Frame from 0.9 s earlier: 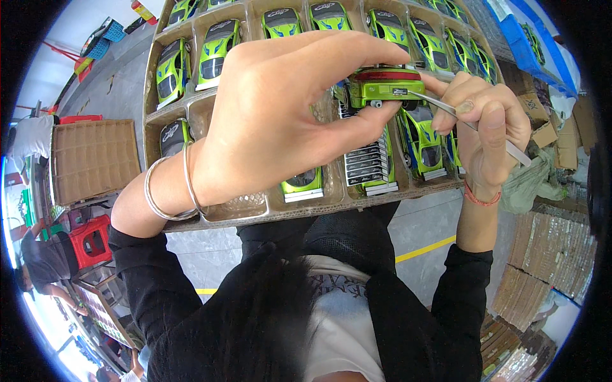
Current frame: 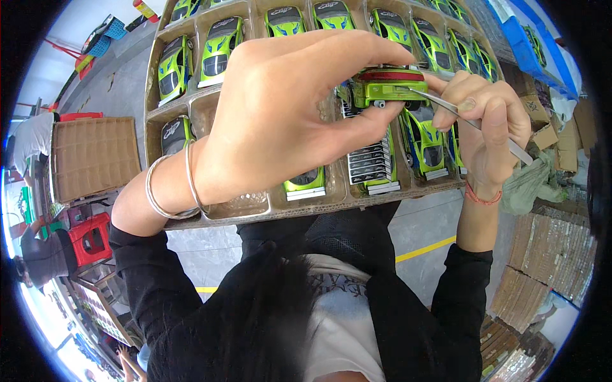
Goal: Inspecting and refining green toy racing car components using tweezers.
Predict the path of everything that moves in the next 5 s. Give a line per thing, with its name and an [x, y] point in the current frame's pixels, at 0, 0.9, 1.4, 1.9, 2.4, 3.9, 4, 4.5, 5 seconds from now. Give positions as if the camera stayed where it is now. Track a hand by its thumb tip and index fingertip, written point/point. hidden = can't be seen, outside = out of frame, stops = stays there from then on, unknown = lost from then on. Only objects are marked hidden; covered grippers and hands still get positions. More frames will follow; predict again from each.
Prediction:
green toy racing car: [387, 87] [386, 89] [391, 105] [392, 107] [392, 108] [408, 111] [416, 109] [337, 155] [221, 163]
metal tweezers: [471, 121] [467, 121] [472, 125] [470, 128] [470, 129] [478, 124] [478, 124] [476, 93] [437, 112]
left hand: [369, 105]/[396, 52] [370, 105]/[396, 56] [372, 120]/[404, 83] [370, 122]/[402, 86] [370, 122]/[403, 88] [372, 130]/[389, 107] [369, 129]/[389, 113] [295, 185]/[345, 171] [247, 215]/[241, 210]
right hand: [497, 110]/[465, 112] [491, 112]/[460, 110] [497, 125]/[466, 121] [488, 132]/[460, 126] [488, 136]/[461, 126] [488, 119]/[464, 119] [488, 117]/[468, 124] [517, 80]/[474, 88] [415, 88]/[401, 101]

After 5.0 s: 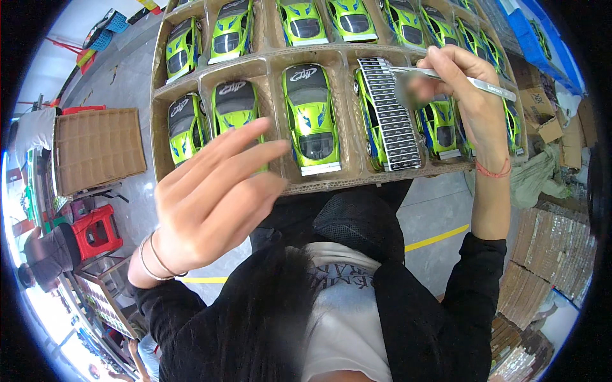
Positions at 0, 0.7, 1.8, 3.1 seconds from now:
green toy racing car: [310, 117] [363, 80] [428, 63] [420, 68]
metal tweezers: [455, 79] [456, 78] [507, 91] [501, 90]
left hand: [264, 179]/[258, 170] [326, 99]/[362, 63] [410, 72]/[448, 34] [403, 79]/[423, 53]
right hand: [434, 55]/[419, 69] [428, 58]/[422, 72] [524, 90]/[499, 88] [505, 85]/[486, 82]

